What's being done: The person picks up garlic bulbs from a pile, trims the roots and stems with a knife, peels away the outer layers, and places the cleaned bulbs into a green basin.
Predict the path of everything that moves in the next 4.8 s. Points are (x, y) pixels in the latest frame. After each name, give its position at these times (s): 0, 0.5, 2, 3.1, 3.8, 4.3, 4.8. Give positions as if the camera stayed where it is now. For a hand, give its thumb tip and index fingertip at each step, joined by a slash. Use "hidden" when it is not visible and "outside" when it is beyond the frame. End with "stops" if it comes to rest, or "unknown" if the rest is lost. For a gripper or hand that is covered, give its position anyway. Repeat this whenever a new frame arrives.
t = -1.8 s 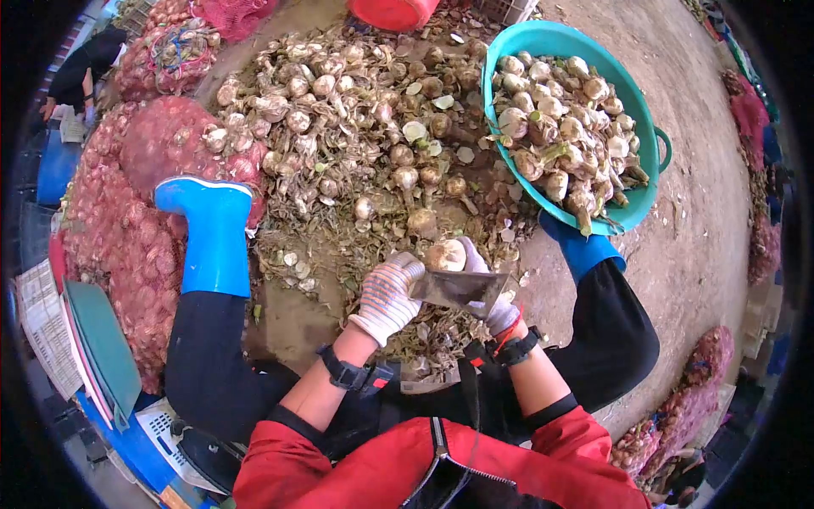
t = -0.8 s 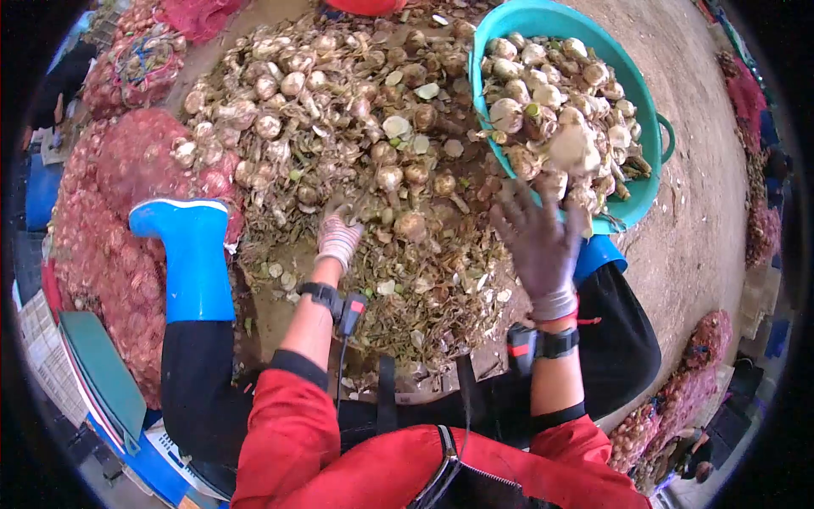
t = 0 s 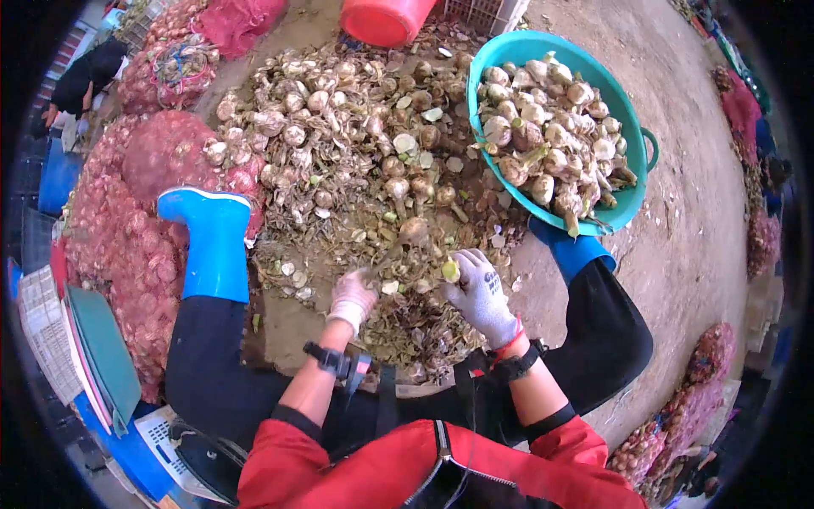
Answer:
cleaver knife: (373, 271) (439, 281) (457, 269) (380, 210) (454, 270) (384, 231) (405, 256)
garlic bulb: (452, 271) (428, 262) hidden hidden hidden hidden hidden
garlic bulb: (413, 230) (413, 230) (452, 249) (555, 189) hidden hidden hidden
garlic bulb: (397, 187) (397, 187) (397, 187) (397, 187) (444, 249) (454, 259) (453, 269)
left hand: (384, 286)/(384, 272) (410, 287)/(407, 267) (425, 272)/(425, 251) (393, 228)/(389, 212) (421, 272)/(423, 252) (400, 271)/(401, 253) (393, 263)/(395, 245)
right hand: (441, 286)/(445, 266) (430, 295)/(429, 257) (449, 283)/(458, 232) (572, 201)/(541, 181) (444, 280)/(452, 231) (441, 276)/(451, 236) (477, 234)/(466, 227)

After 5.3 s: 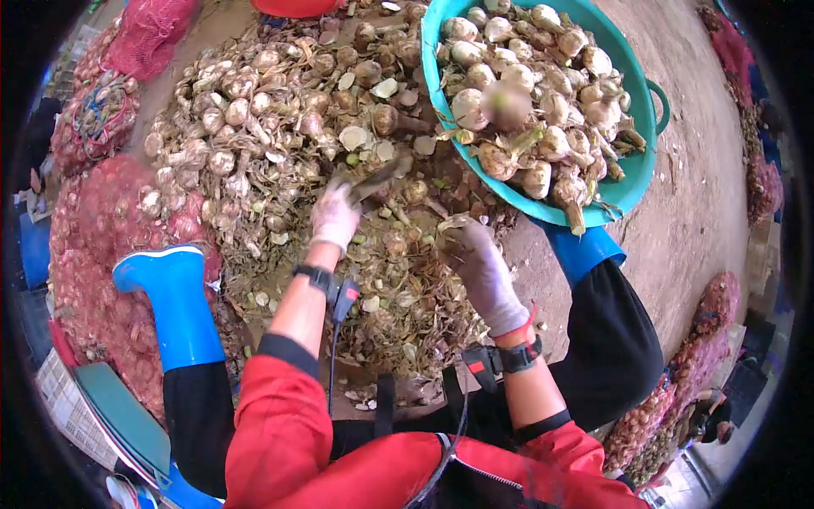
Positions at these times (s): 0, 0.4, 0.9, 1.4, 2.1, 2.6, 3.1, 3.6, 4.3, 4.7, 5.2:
cleaver knife: (375, 181) (427, 305) (357, 279) (395, 284) (413, 232) (434, 322) (413, 297) (411, 164) (427, 315) (334, 277) (304, 274)
garlic bulb: (396, 242) (413, 287) (423, 336) (416, 316) hidden hidden hidden hidden hidden hidden hidden
garlic bulb: (376, 197) (376, 197) (376, 197) (376, 197) (425, 256) (432, 295) (423, 299) hidden hidden hidden hidden
garlic bulb: (415, 192) (415, 192) (415, 192) (415, 192) (415, 192) (415, 192) (415, 192) (474, 220) (435, 274) (415, 294) (538, 216)
left hand: (360, 205)/(354, 189) (390, 308)/(385, 286) (361, 313)/(364, 291) (372, 312)/(367, 289) (417, 268)/(409, 246) (384, 328)/(386, 306) (392, 318)/(391, 295) (425, 195)/(407, 198) (389, 337)/(387, 308) (372, 320)/(371, 307) (313, 285)/(313, 271)
right hand: (475, 230)/(457, 220) (406, 311)/(411, 262) (413, 338)/(420, 293) (420, 304)/(416, 280) (424, 261)/(433, 238) (425, 341)/(423, 282) (416, 309)/(412, 287) (479, 235)/(483, 213) (419, 342)/(432, 279) (404, 341)/(418, 287) (542, 242)/(505, 218)

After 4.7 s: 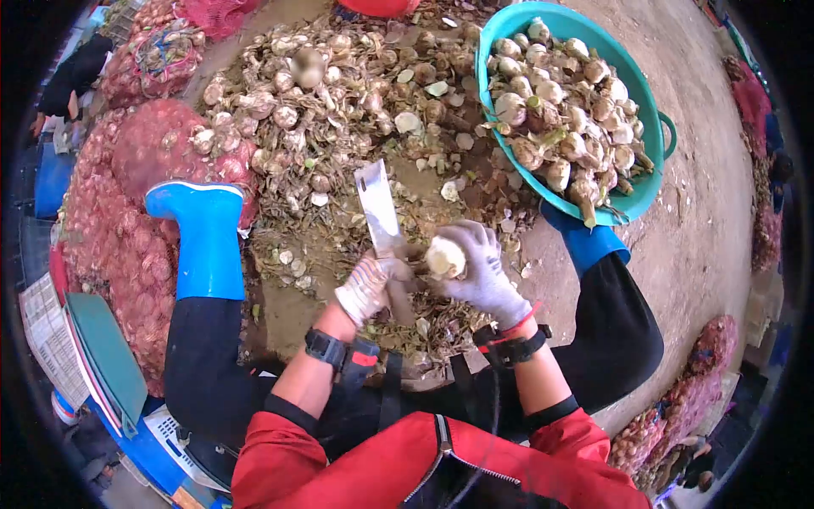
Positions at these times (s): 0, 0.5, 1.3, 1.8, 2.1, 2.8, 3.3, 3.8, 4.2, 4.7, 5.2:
cleaver knife: (380, 219) (343, 226) (257, 144) (313, 178) (284, 185) (290, 164) (329, 206) (425, 304) (451, 346) (443, 314) (360, 261)
garlic bulb: (444, 257) (547, 182) hidden hidden hidden hidden hidden hidden hidden hidden hidden
garlic bulb: hidden hidden hidden hidden hidden hidden (366, 175) (407, 276) (430, 300) (446, 290) (428, 295)
left hand: (407, 264)/(408, 253) (351, 236)/(351, 225) (286, 164)/(279, 157) (310, 196)/(302, 181) (295, 195)/(286, 180) (296, 177)/(289, 168) (345, 220)/(339, 213) (385, 307)/(374, 282) (401, 351)/(400, 324) (407, 337)/(401, 303) (402, 309)/(398, 301)
right hand: (439, 277)/(458, 229) (563, 195)/(535, 176) (393, 132)/(408, 107) (367, 176)/(376, 151) (323, 183)/(316, 158) (365, 166)/(368, 144) (377, 196)/(377, 182) (418, 325)/(409, 261) (417, 323)/(433, 280) (432, 321)/(442, 276) (424, 322)/(435, 262)

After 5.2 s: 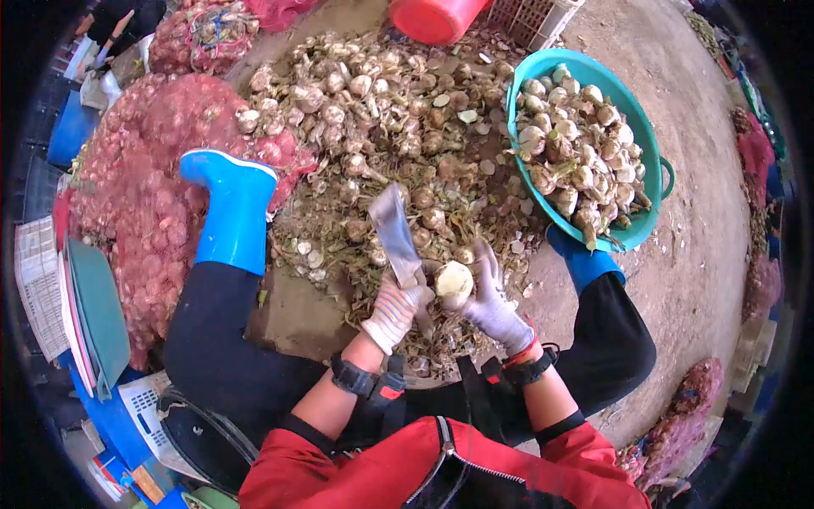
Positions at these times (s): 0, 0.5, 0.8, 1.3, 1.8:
cleaver knife: (398, 244) (400, 285) (374, 226) (473, 298) (400, 238)
garlic bulb: (454, 281) (583, 241) hidden hidden hidden
garlic bulb: (464, 255) (464, 255) (464, 255) (461, 264) (456, 277)
left hand: (430, 292)/(427, 284) (404, 294)/(398, 281) (390, 242)/(374, 238) (435, 300)/(438, 271) (418, 288)/(417, 270)
right hand: (449, 305)/(463, 254) (605, 252)/(561, 212) (513, 229)/(497, 223) (460, 302)/(469, 245) (451, 303)/(463, 249)

